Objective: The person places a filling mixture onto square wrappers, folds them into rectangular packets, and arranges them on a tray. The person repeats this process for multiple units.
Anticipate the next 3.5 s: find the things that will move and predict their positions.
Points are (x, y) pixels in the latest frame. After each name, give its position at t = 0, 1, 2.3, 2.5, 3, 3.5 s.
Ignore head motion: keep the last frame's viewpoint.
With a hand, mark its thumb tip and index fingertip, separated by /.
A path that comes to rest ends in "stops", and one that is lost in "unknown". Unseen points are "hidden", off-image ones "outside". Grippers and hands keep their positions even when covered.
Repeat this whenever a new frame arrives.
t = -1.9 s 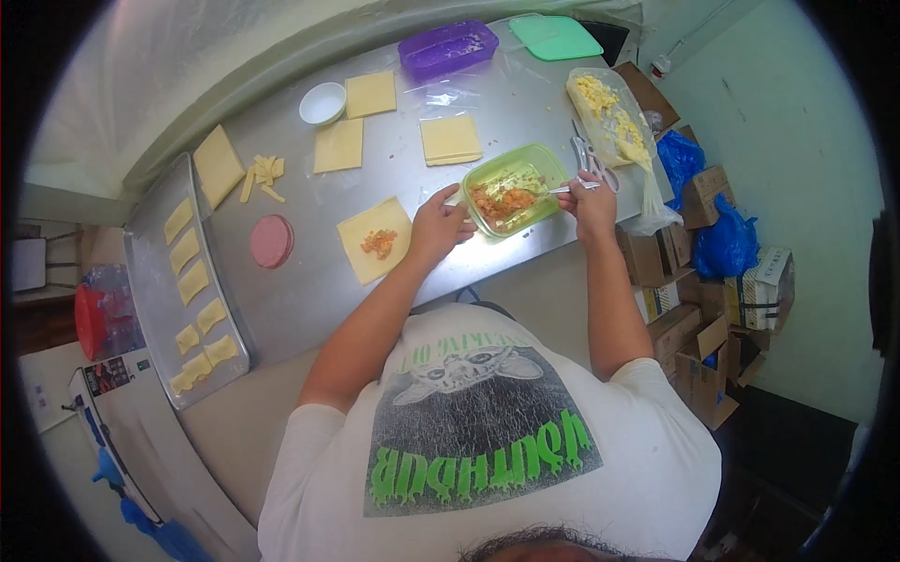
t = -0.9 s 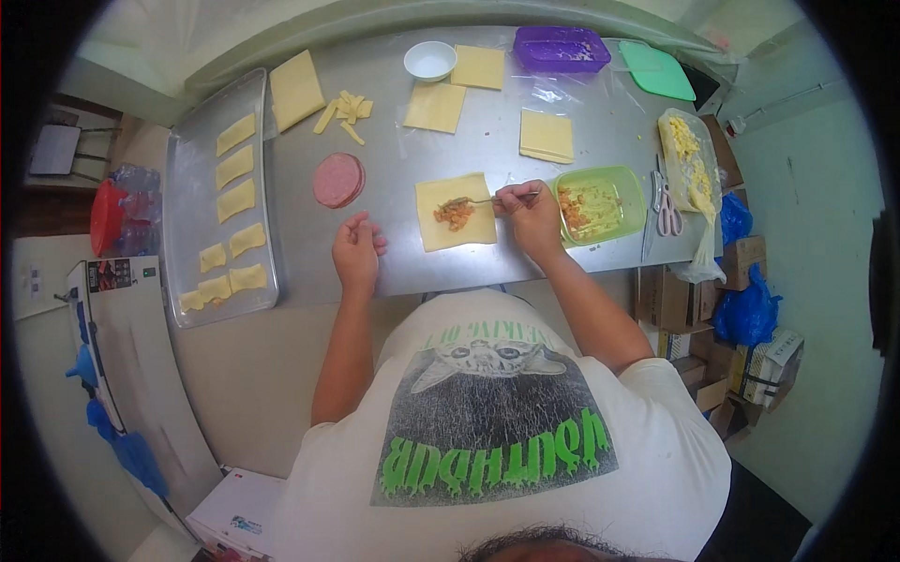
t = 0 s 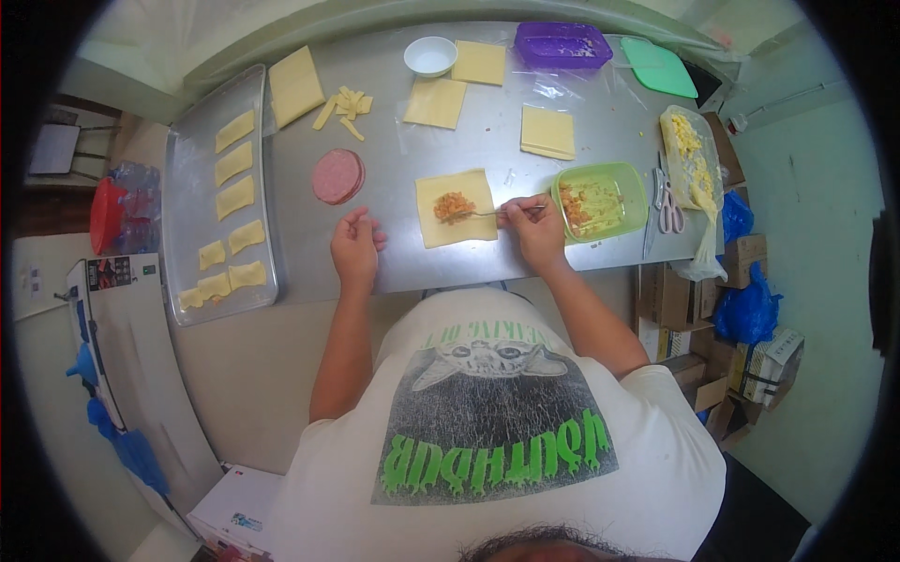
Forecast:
metal spoon: (481, 214) (493, 213) (486, 205) (493, 207) (477, 204) (515, 203)
right hand: (509, 205)/(517, 204) (518, 208)/(531, 206) (515, 207)/(527, 205) (519, 208)/(531, 206) (502, 203)/(513, 201) (530, 211)/(535, 206)

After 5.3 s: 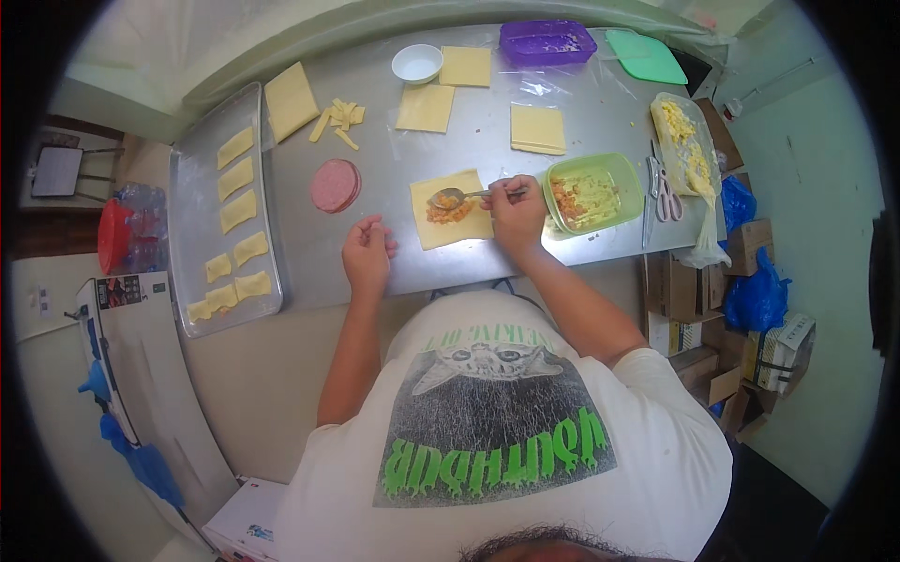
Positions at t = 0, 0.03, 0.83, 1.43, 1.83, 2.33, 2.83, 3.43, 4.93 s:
metal spoon: (472, 194) (473, 193) (618, 191) (604, 193) stops
left hand: (375, 224)/(379, 218) (375, 224)/(379, 218) (412, 192)/(414, 177) (428, 186)/(427, 176) (429, 185)/(428, 183) (435, 220)/(437, 215) (439, 248)/(444, 240) (449, 268)/(447, 244) (460, 277)/(441, 235)
right hand: (496, 185)/(506, 186) (497, 185)/(507, 186) (651, 195)/(669, 198) (466, 179)/(453, 171) (466, 182)/(457, 178) (474, 216)/(466, 213) (478, 243)/(474, 239) (480, 261)/(470, 239) (472, 273)/(475, 229)

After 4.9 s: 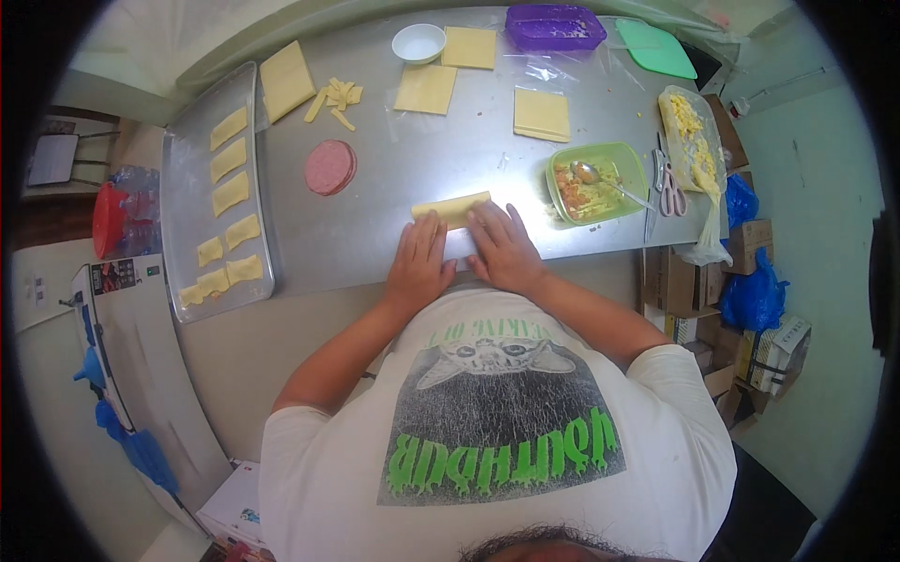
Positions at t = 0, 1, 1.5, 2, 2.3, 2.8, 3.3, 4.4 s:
right hand: (469, 261)/(473, 215) (471, 248)/(487, 202) (468, 245)/(488, 194) (465, 241)/(487, 187) (462, 240)/(488, 183) (489, 244)/(482, 217) (484, 253)/(478, 224) (465, 237)/(486, 183)

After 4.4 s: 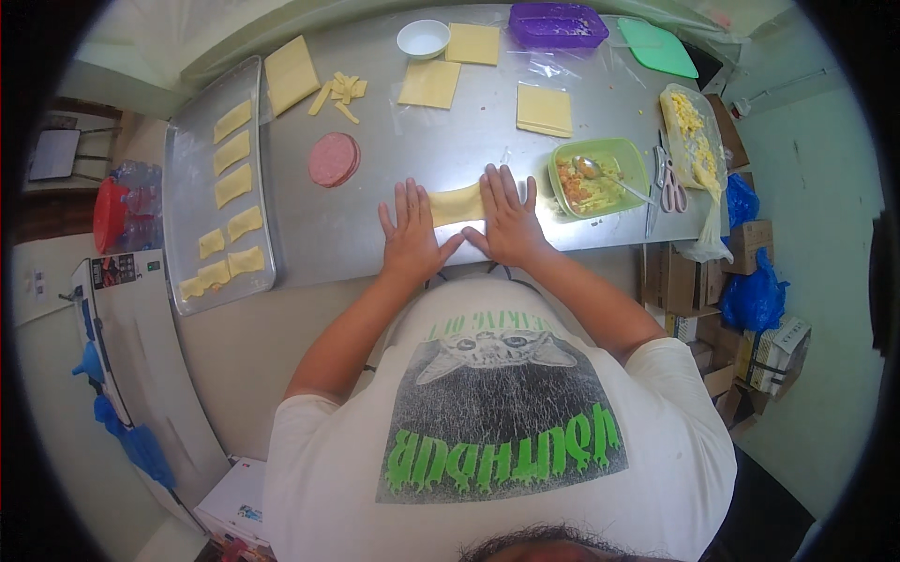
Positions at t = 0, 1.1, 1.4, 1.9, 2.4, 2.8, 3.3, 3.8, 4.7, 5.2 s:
square dough wrapper with filling: (456, 205) (448, 205) (446, 206) (435, 226) (277, 137) (241, 89) stops
stack of square dough wrappers: (543, 110) (543, 110) (543, 110) (543, 110) (543, 110) (543, 110) (543, 110) (543, 110) (537, 125) (531, 127)
left hand: (459, 235)/(417, 190) (444, 223)/(434, 176) (439, 224)/(442, 191) (412, 224)/(415, 214) (259, 147)/(260, 146) (230, 100)/(223, 94) (229, 106)/(228, 89) (336, 87)/(343, 84) (533, 118)/(521, 98) (513, 105)/(502, 100)
right hand: (467, 230)/(489, 177) (466, 224)/(457, 178) (466, 213)/(457, 195) (454, 231)/(438, 208) (297, 131)/(303, 102) (254, 86)/(258, 68) (257, 91)/(244, 71) (437, 150)/(428, 137) (628, 151)/(622, 140) (540, 104)/(539, 101)

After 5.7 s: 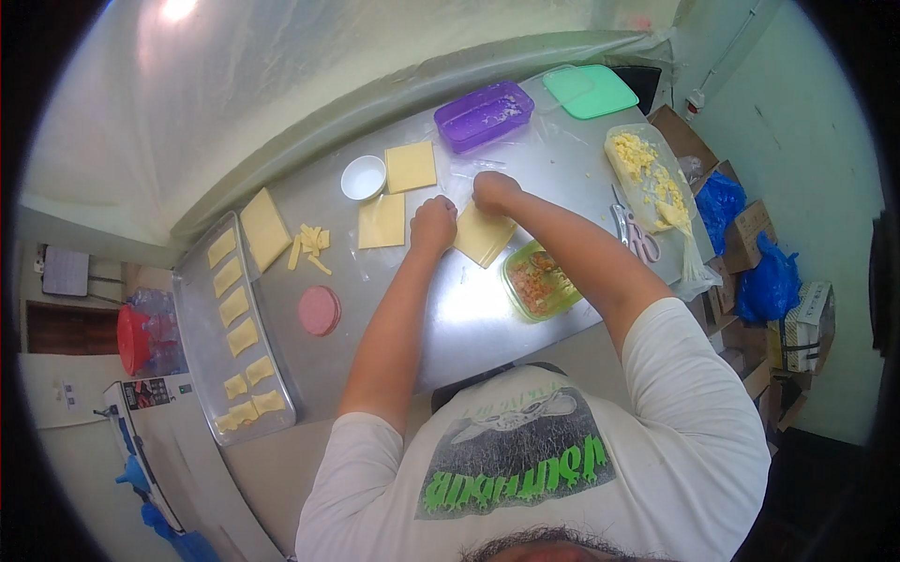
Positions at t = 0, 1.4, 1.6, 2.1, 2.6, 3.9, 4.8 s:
stack of square dough wrappers: (482, 232) (454, 206) (457, 209) (517, 178) (501, 173) (430, 231) (402, 252)
left hand: (451, 209)/(447, 210) (439, 197)/(448, 205) (442, 198)/(450, 204) (437, 202)/(437, 207) (456, 166)/(432, 166) (389, 233)/(429, 204) (373, 251)/(407, 220)
right hand: (479, 203)/(483, 198) (451, 229)/(457, 207) (449, 215)/(451, 209) (526, 155)/(518, 160) (509, 142)/(503, 143) (438, 265)/(436, 243) (423, 282)/(424, 265)

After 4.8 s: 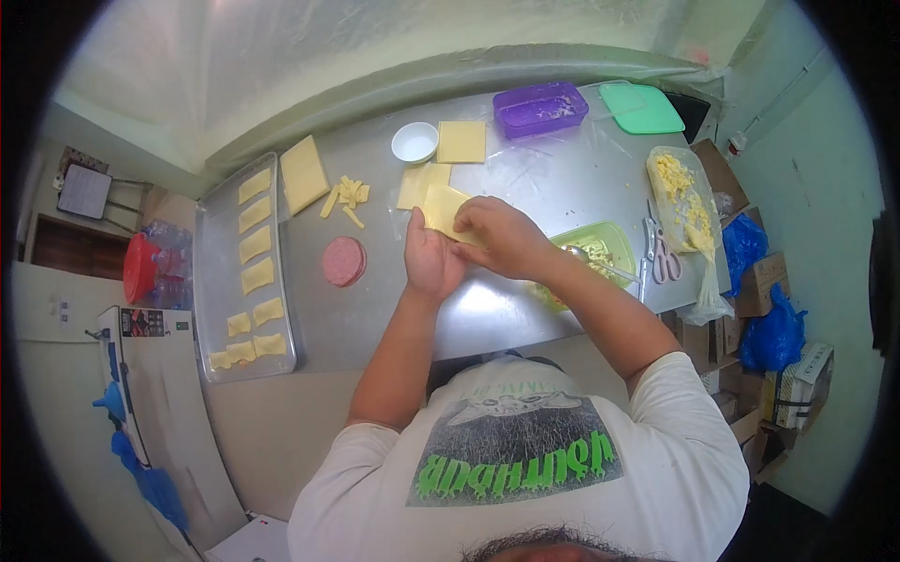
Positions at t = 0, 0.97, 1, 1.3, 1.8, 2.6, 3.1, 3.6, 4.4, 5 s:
stack of square dough wrappers: (449, 211) (446, 240) (445, 240) (449, 246) (522, 184) (475, 274) (502, 252) (516, 252) (620, 283) (594, 290)
clear plastic separator film: (453, 211) (558, 134) (549, 134) (529, 168) (529, 168) (529, 168) (529, 168) (529, 168) (537, 164) (535, 137)
left hand: (417, 208)/(455, 186) (430, 231)/(442, 219) (423, 232)/(439, 221) (408, 233)/(440, 222) (425, 232)/(431, 229) (448, 257)/(462, 251) (428, 253)/(423, 238) (492, 257)/(500, 254) (520, 158)/(526, 143) (514, 136)/(510, 125)
right hand: (460, 246)/(464, 230) (562, 134)/(563, 137) (557, 136)/(561, 136) (505, 183)/(506, 174) (526, 155)/(527, 166) (491, 234)/(481, 249) (513, 215)/(504, 233) (525, 214)/(511, 228) (645, 254)/(618, 257) (607, 263)/(592, 267)

